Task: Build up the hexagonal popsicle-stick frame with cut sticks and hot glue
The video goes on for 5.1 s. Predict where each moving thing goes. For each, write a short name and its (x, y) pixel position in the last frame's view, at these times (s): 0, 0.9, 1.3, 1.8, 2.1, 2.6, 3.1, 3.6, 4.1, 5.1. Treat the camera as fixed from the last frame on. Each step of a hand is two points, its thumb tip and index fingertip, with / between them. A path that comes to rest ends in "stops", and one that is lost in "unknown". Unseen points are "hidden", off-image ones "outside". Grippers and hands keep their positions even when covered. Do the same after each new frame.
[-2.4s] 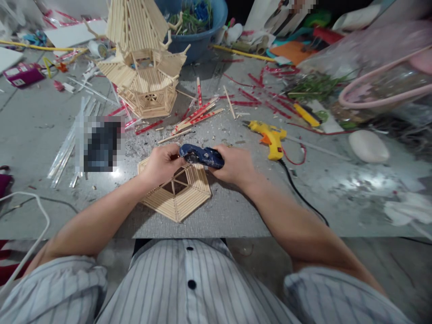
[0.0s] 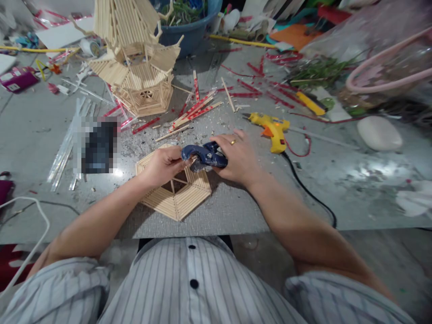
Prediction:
dark blue cutting pliers: (209, 156) (209, 156) (209, 156) (216, 147) (215, 147) (214, 148) (213, 149) (212, 150) stops
short wooden stick piece: (187, 161) (186, 161) (186, 169) (186, 179) (185, 179) (185, 178) (184, 179) (183, 180) (183, 180) (190, 159)
right hand: (211, 163)/(206, 143) (214, 163)/(208, 148) (214, 164)/(210, 152) (215, 158)/(213, 139) (213, 158)/(212, 141) (212, 159)/(211, 141) (212, 160)/(211, 142) stops

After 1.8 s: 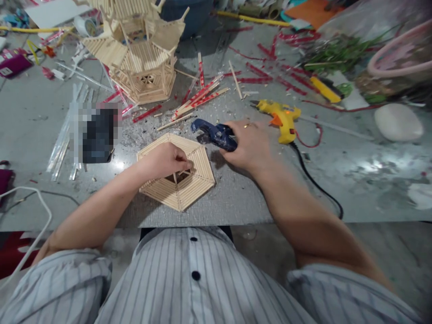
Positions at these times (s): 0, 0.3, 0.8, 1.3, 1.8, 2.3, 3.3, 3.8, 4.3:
dark blue cutting pliers: (220, 136) (219, 136) (218, 138) (217, 138) (216, 139) (216, 139) (217, 142) (215, 145) (214, 146)
short wooden stick piece: (188, 169) (187, 170) (187, 169) (185, 170) (185, 171) (185, 170) (192, 148) (191, 150) (190, 151)
left hand: (188, 166)/(186, 171) (185, 174)/(181, 180) (181, 175)/(184, 181) (183, 176)/(181, 182) (184, 177)/(181, 181) (185, 177)/(179, 185) (187, 152)/(187, 156) (190, 148)/(182, 159) (188, 148)/(184, 157)
right hand: (218, 148)/(217, 127) (216, 148)/(215, 130) (215, 149)/(215, 130) (215, 150)/(215, 131) (215, 150)/(214, 132) (215, 150)/(215, 132) (219, 152)/(212, 133) (216, 155)/(211, 139) (216, 156)/(210, 140)

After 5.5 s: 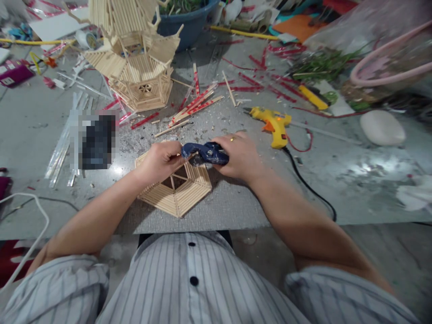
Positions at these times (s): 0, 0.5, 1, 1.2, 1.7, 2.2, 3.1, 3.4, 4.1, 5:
dark blue cutting pliers: (210, 153) (210, 153) (209, 153) (209, 152) (208, 151) (208, 151) (208, 148) (208, 149) (208, 150) (217, 138)
short wooden stick piece: (187, 157) (185, 158) (185, 157) (185, 156) (184, 156) (183, 155) (185, 150) (184, 151) (182, 152) (186, 173)
left hand: (188, 155)/(180, 164) (184, 157)/(185, 163) (186, 157)/(185, 162) (186, 157)/(185, 162) (185, 156)/(183, 160) (184, 156)/(183, 160) (185, 151)/(175, 157) (184, 150)/(173, 160) (182, 152)/(172, 160) (184, 173)/(182, 178)
right hand: (213, 161)/(208, 146) (213, 162)/(209, 149) (215, 162)/(212, 151) (214, 162)/(211, 150) (212, 161)/(212, 150) (212, 161)/(212, 150) (212, 157)/(209, 140) (211, 159)/(208, 142) (211, 160)/(209, 143) (214, 149)/(219, 129)

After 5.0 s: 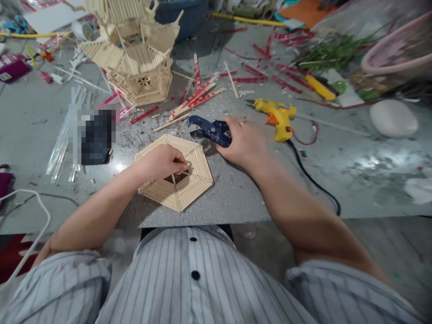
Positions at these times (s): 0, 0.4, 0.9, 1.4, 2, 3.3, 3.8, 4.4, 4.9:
dark blue cutting pliers: (217, 131) (213, 136) (213, 137) (213, 138) (212, 138) (219, 148) (205, 149) stops
yellow hot glue gun: (277, 113) (277, 113) (277, 113) (277, 113) (277, 113) (277, 113) (274, 112) (296, 73) (238, 135)
short wooden stick piece: (186, 167) (183, 170) (184, 169) (184, 169) (185, 170) (183, 168) (177, 161) (165, 135) (166, 133)
left hand: (184, 168)/(183, 173) (182, 175)/(178, 181) (182, 176)/(178, 183) (179, 175)/(177, 184) (181, 176)/(180, 182) (178, 175)/(177, 178) (180, 164)/(177, 169) (166, 137)/(164, 143) (164, 134)/(161, 141)
right hand: (215, 143)/(220, 123) (214, 145)/(218, 126) (212, 146)/(217, 126) (211, 146)/(216, 127) (214, 147)/(216, 127) (239, 117)/(240, 109) (264, 121)/(278, 113) (285, 98)/(283, 95) (212, 150)/(219, 143)

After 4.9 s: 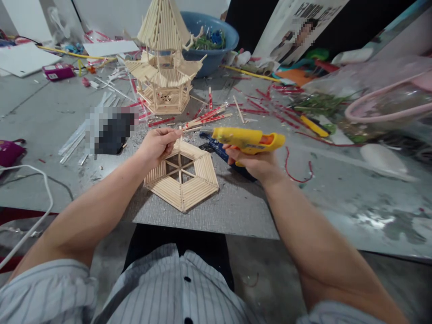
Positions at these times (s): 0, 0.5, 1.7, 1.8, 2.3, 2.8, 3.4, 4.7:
yellow hot glue gun: (250, 140) (232, 156) (231, 158) (232, 158) (232, 157) (233, 158) (234, 156) (250, 141)
short wooden stick piece: (182, 131) (184, 134) (186, 136) (186, 136) (186, 136) (186, 137) (187, 136) (190, 138)
left hand: (181, 133)/(177, 137) (184, 135)/(182, 139) (186, 135)/(183, 140) (187, 135)/(183, 140) (187, 135)/(185, 140) (187, 135)/(186, 140) (187, 136)/(185, 141) (191, 140)/(188, 145)
right hand: (224, 151)/(230, 149) (214, 160)/(219, 157) (212, 162)/(218, 159) (212, 161)/(219, 159) (213, 162)/(220, 159) (213, 162)/(219, 160) (215, 159)/(220, 158) (223, 152)/(230, 154)

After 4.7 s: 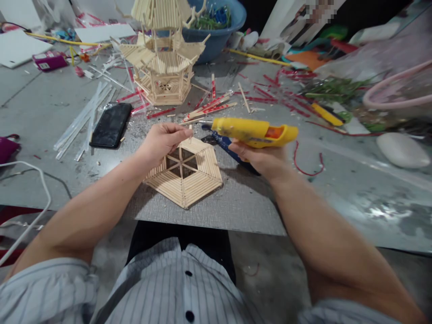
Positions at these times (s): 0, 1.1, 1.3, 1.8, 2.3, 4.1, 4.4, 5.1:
yellow hot glue gun: (255, 132) (250, 131) (250, 130) (250, 130) (250, 130) (302, 123) (299, 123) (292, 122)
short wooden stick piece: (190, 130) (194, 136) (194, 136) (194, 136) (194, 135) (192, 161) (191, 159) (193, 167)
left hand: (192, 133)/(188, 138) (194, 140)/(192, 145) (195, 140)/(193, 145) (194, 140)/(193, 144) (194, 139)/(194, 143) (191, 163)/(188, 166) (189, 163)/(186, 168) (190, 170)/(189, 175)
right hand: (226, 144)/(234, 146) (233, 142)/(237, 146) (233, 142)/(239, 146) (233, 141)/(240, 145) (231, 142)/(240, 146) (283, 135)/(289, 132) unknown

